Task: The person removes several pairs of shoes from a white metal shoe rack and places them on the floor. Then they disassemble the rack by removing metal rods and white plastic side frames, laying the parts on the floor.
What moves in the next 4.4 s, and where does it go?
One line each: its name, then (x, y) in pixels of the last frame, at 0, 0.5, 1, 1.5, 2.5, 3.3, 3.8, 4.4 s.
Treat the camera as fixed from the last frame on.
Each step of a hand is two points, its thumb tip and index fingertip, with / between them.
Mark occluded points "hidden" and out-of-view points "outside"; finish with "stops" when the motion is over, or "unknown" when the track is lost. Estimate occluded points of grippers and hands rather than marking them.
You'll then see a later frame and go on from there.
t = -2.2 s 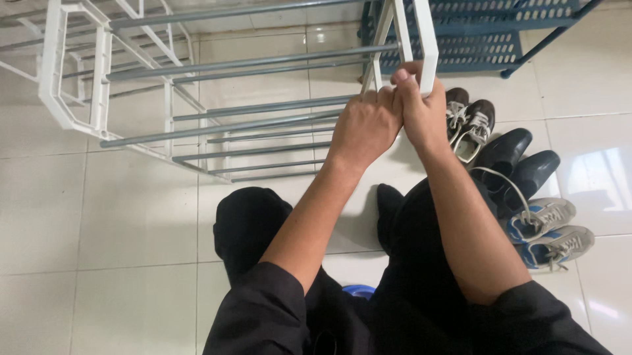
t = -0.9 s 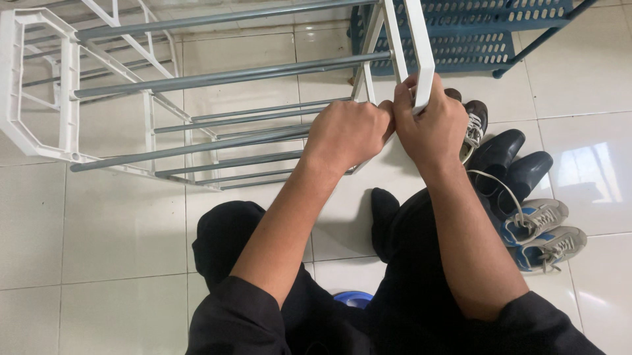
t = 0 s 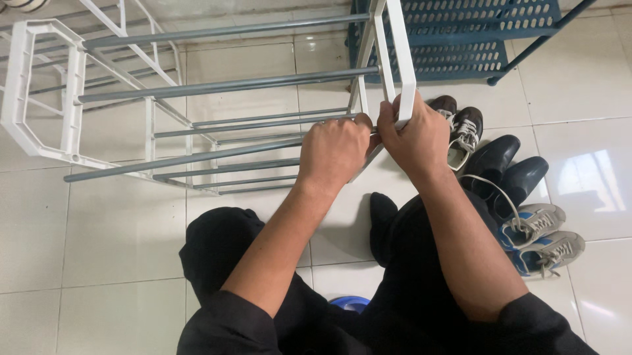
white shoe rack with grey rods: (229, 99) (232, 98) (234, 101) (232, 103) (252, 102) (247, 122) stops
grey metal rod: (222, 154) (225, 147) (225, 153) (229, 152) (218, 183) (351, 159) (470, 172) (471, 169)
left hand: (363, 128)/(353, 135) (351, 132)/(358, 125) (362, 131)/(359, 134) (364, 136)/(352, 127) (339, 141)/(328, 140) (290, 170)/(278, 168) (373, 189)/(363, 183) (375, 206)/(373, 198)
right hand: (383, 105)/(397, 109) (385, 108)/(396, 114) (384, 110)/(396, 114) (371, 116)/(412, 90) (394, 96)/(416, 70) (461, 143)/(466, 132) (452, 180)/(456, 169) (469, 184)/(477, 187)

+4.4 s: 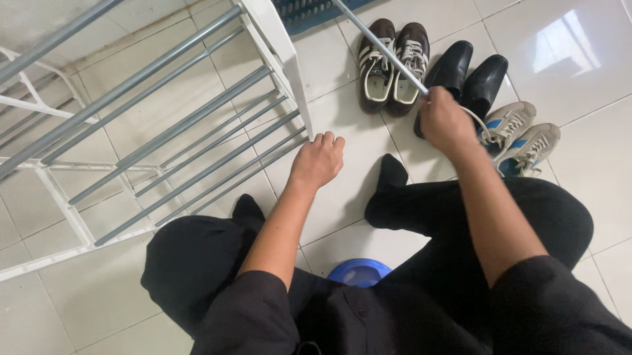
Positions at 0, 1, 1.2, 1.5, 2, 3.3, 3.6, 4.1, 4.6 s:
white shoe rack with grey rods: (148, 128) (148, 128) (148, 128) (148, 128) (148, 128) (195, 74) (210, 92) (224, 115) (228, 122)
grey metal rod: (420, 87) (360, 128) (359, 131) (359, 131) (366, 135) (366, 135) (366, 135) hidden hidden
grey metal rod: (114, 94) (114, 94) (114, 94) (114, 94) (114, 94) (152, 50) (186, 82) (215, 97) (225, 102)
left hand: (338, 157)/(333, 149) (323, 158)/(314, 141) (323, 156)/(314, 140) (325, 154)/(313, 143) (324, 157)/(314, 143) (15, 166)/outside (27, 175)/outside (34, 179)/outside (30, 176)/(6, 169)
right hand: (424, 102)/(434, 102) (367, 143)/(370, 140) (366, 144)/(369, 139) (364, 153)/(364, 143) (342, 146)/(345, 138) (157, 61)/(148, 46) (172, 99)/(197, 75) (74, 170)/(57, 158) (80, 170)/(83, 154)

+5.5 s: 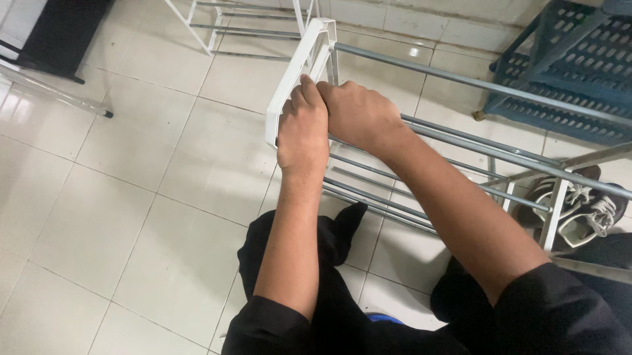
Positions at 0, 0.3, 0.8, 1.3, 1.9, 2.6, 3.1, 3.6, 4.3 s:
grey metal rod: (484, 148) (482, 151) (481, 154) (479, 150) (483, 158) (479, 157) (478, 154) (477, 158) (478, 161)
right hand: (322, 113)/(327, 100) (325, 101)/(327, 117) (337, 110)/(337, 103) (326, 103)/(332, 101) (319, 96)/(326, 109) (321, 111)/(322, 92) (316, 92)/(325, 110) (329, 112)/(330, 100) (319, 104)/(320, 115)

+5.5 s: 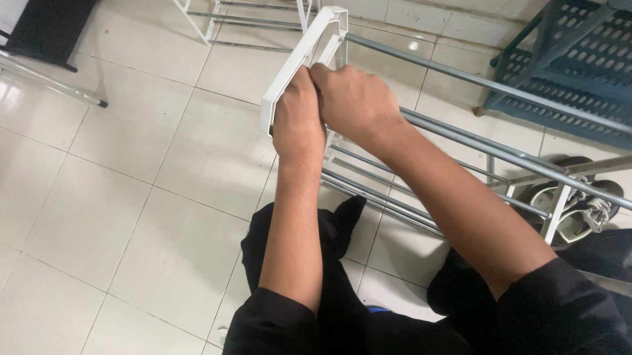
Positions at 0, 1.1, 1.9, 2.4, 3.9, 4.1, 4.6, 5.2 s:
white shoe rack with grey rods: (434, 148) (424, 134) (408, 129) (408, 120) (420, 122) (439, 124) (431, 125) (432, 130)
grey metal rod: (479, 145) (421, 113) (398, 107) (411, 112) (418, 118) stops
left hand: (308, 85)/(300, 72) (404, 121)/(418, 82) (536, 142)/(505, 131) (560, 139)/(552, 120) (537, 129)/(555, 119) (543, 129)/(550, 126) (579, 143)/(545, 134) (577, 143)/(553, 125)
right hand: (322, 97)/(325, 86) (504, 156)/(542, 141) (549, 142)/(582, 110) (582, 147)/outside (594, 143)/outside (582, 156)/(612, 130) outside outside

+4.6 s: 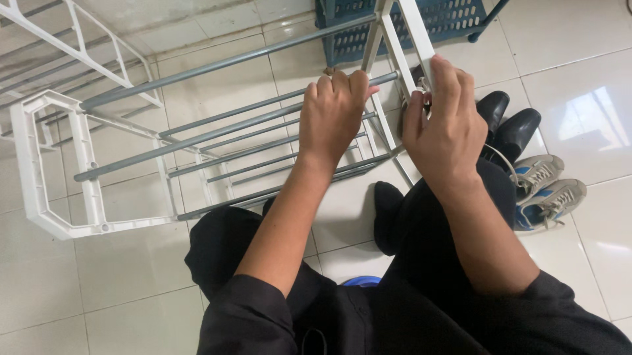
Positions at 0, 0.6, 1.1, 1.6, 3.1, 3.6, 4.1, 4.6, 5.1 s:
white shoe rack with grey rods: (242, 133) (247, 137) (242, 139) (240, 140) (245, 136) (247, 131) (241, 110) (236, 134) (236, 134)
grey metal rod: (237, 127) (240, 124) (234, 128) (231, 135) (234, 145) (200, 170) (196, 156) (215, 166) (408, 174)
left hand: (379, 86)/(351, 91) (378, 86)/(356, 79) (366, 82)/(368, 82) (368, 91)/(361, 81) (350, 83)/(350, 91) (333, 124)/(316, 129) (320, 136)/(320, 131) (317, 147)/(319, 148) (334, 201)/(313, 199)
right hand: (425, 94)/(442, 59) (419, 92)/(434, 59) (414, 92)/(420, 62) (421, 91)/(421, 61) (385, 98)/(400, 64) (385, 94)/(399, 65) (376, 69)/(378, 45) (348, 158)/(341, 130) (483, 155)/(494, 146)

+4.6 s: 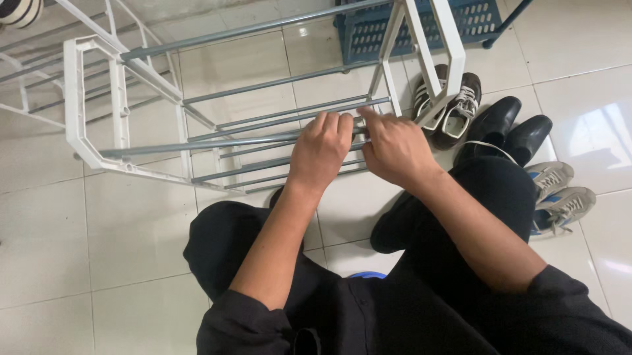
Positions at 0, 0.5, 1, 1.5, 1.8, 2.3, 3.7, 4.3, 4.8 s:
grey metal rod: (242, 141) (430, 160) (525, 187) (442, 162) (412, 174) (414, 178) (415, 176) (411, 144) hidden
left hand: (341, 129)/(344, 130) (353, 185)/(332, 182) (373, 187)/(369, 155) (360, 154)/(370, 160) (354, 156)/(365, 161) (404, 201)/(401, 191) (391, 207)/(393, 196) (365, 225)/(363, 213) (219, 143)/(203, 135)
right hand: (371, 141)/(365, 113) (507, 146)/(517, 138) (507, 188)/(520, 193) (437, 171)/(443, 172) (410, 181)/(415, 182) (413, 187)/(417, 186) (404, 185)/(409, 181) (348, 167)/(352, 157) (262, 77)/(253, 50)

